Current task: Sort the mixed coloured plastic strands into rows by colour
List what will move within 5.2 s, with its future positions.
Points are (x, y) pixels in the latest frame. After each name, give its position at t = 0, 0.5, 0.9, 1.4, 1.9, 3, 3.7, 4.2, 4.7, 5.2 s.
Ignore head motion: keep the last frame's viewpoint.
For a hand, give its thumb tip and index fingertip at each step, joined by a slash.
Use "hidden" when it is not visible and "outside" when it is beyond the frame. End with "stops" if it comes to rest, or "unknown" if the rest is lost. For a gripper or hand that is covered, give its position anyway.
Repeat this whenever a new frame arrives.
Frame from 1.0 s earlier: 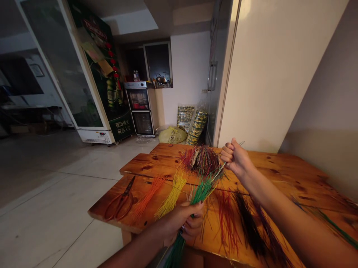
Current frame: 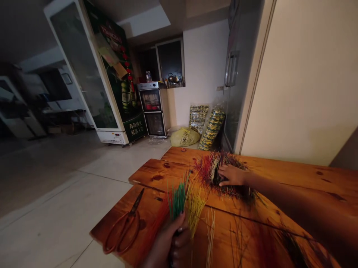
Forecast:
bundle of green plastic strands: (177, 227) outside hidden hidden hidden hidden hidden hidden hidden hidden
left hand: (185, 217)/(181, 236) outside unknown
right hand: (219, 181)/(221, 179) (240, 169)/(217, 180) outside outside outside outside outside (331, 261)/outside outside outside

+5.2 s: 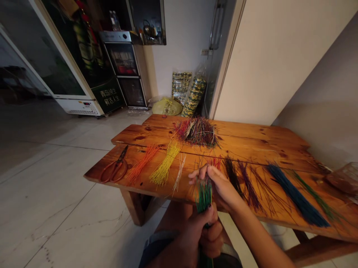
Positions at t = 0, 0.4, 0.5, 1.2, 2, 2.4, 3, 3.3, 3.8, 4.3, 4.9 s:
bundle of green plastic strands: (205, 222) (207, 223) (207, 223) (206, 224) (204, 219) (208, 222) (208, 219) (204, 218) (204, 219) (205, 213) (200, 214)
left hand: (212, 208)/(208, 223) (218, 210)/(210, 224) (219, 211)/(211, 224) (215, 210)/(214, 221) (208, 204)/(207, 222) (213, 204)/(210, 223) (210, 203)/(210, 221) (208, 203)/(207, 219) (210, 205)/(208, 218) (212, 205)/(210, 218) (200, 184)/(199, 198)
right hand: (208, 166)/(203, 178) (231, 143)/(213, 148) (228, 145)/(208, 150) (209, 157)/(204, 168) (221, 183)/(206, 177) (218, 179)/(215, 182) (210, 166)/(208, 167) (221, 153)/(215, 150) (225, 167)/(217, 153) (221, 171)/(211, 158) (224, 167)/(214, 156)

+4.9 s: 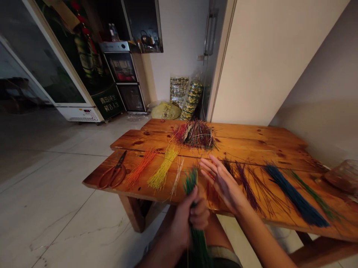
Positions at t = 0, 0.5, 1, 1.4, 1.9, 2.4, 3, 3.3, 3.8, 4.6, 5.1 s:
bundle of green plastic strands: (195, 216) (174, 176) (171, 169) (171, 167) (170, 168) (176, 159) (182, 164) (184, 165) (174, 160) (180, 169) (188, 170)
left hand: (195, 186)/(195, 200) (162, 152)/(165, 162) (160, 143)/(161, 154) (163, 145)/(165, 154) (162, 142)/(163, 152) (180, 139)/(177, 148) (199, 158)/(191, 157) (200, 159)/(193, 157) (181, 149)/(186, 161) (187, 158)/(185, 176) (199, 164)/(195, 179)
right hand: (218, 168)/(209, 157) (209, 190)/(198, 187) (206, 194)/(199, 190) (202, 193)/(196, 188) (208, 184)/(200, 177) (211, 179)/(196, 174) (202, 172)/(203, 172) (202, 173)/(203, 173) (207, 170)/(207, 171) (208, 173)/(196, 167) (212, 176)/(201, 170)

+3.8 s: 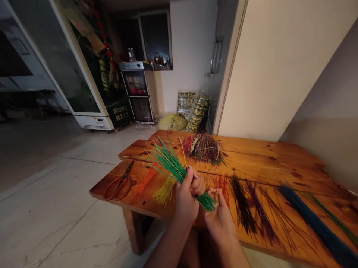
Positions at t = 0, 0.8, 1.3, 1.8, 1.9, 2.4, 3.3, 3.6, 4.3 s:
bundle of green plastic strands: (185, 176) (190, 186) (198, 187) (216, 192) (219, 192) (241, 193) (252, 204) (256, 206) (285, 222)
left hand: (192, 165)/(196, 178) (198, 175)/(195, 194) (209, 181)/(205, 197) unknown
right hand: (215, 186)/(216, 187) (218, 191)/(205, 183) (223, 195)/(210, 187) (208, 191)/(204, 180) (212, 184)/(205, 183) (247, 171)/(251, 191) (245, 187)/(247, 214) (241, 192)/(243, 222) (257, 207)/(259, 241)

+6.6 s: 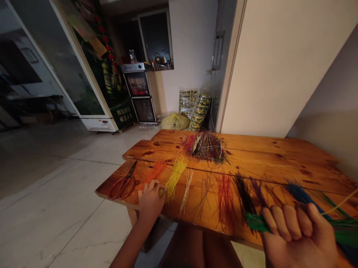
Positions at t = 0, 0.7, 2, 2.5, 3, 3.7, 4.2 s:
bundle of green plastic strands: (310, 227) (317, 229) hidden hidden hidden (349, 247) (261, 202)
single grey plastic strand: hidden hidden (226, 203) (248, 207) (208, 192) (204, 182) (205, 181)
left hand: (164, 188)/(163, 188) (172, 167)/(171, 165) (224, 198)/(225, 205) (247, 200)/(252, 205) (216, 210)/(222, 201) (205, 197)/(208, 191) (208, 192)/(213, 192)

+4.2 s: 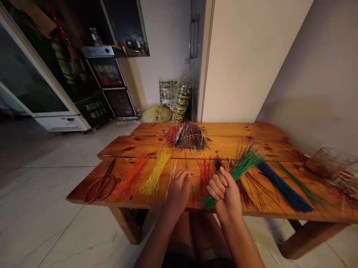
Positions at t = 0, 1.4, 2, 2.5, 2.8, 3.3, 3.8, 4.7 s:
bundle of green plastic strands: (232, 176) (278, 185) (310, 198) (319, 202) (318, 202) (292, 190) (247, 183) (279, 186)
left hand: (189, 177)/(194, 176) (184, 213)/(186, 216) (172, 209)/(172, 213) (172, 207)/(171, 211) (194, 214)/(194, 219) (212, 226)/(210, 233) (213, 202)/(215, 196) (180, 209)/(182, 211)
right hand: (221, 168)/(227, 186) (265, 171)/(269, 194) (306, 182)/(308, 203) (314, 186)/(317, 207) (312, 185)/(315, 206) (278, 176)/(283, 196) (238, 171)/(243, 193) (267, 174)/(273, 194)

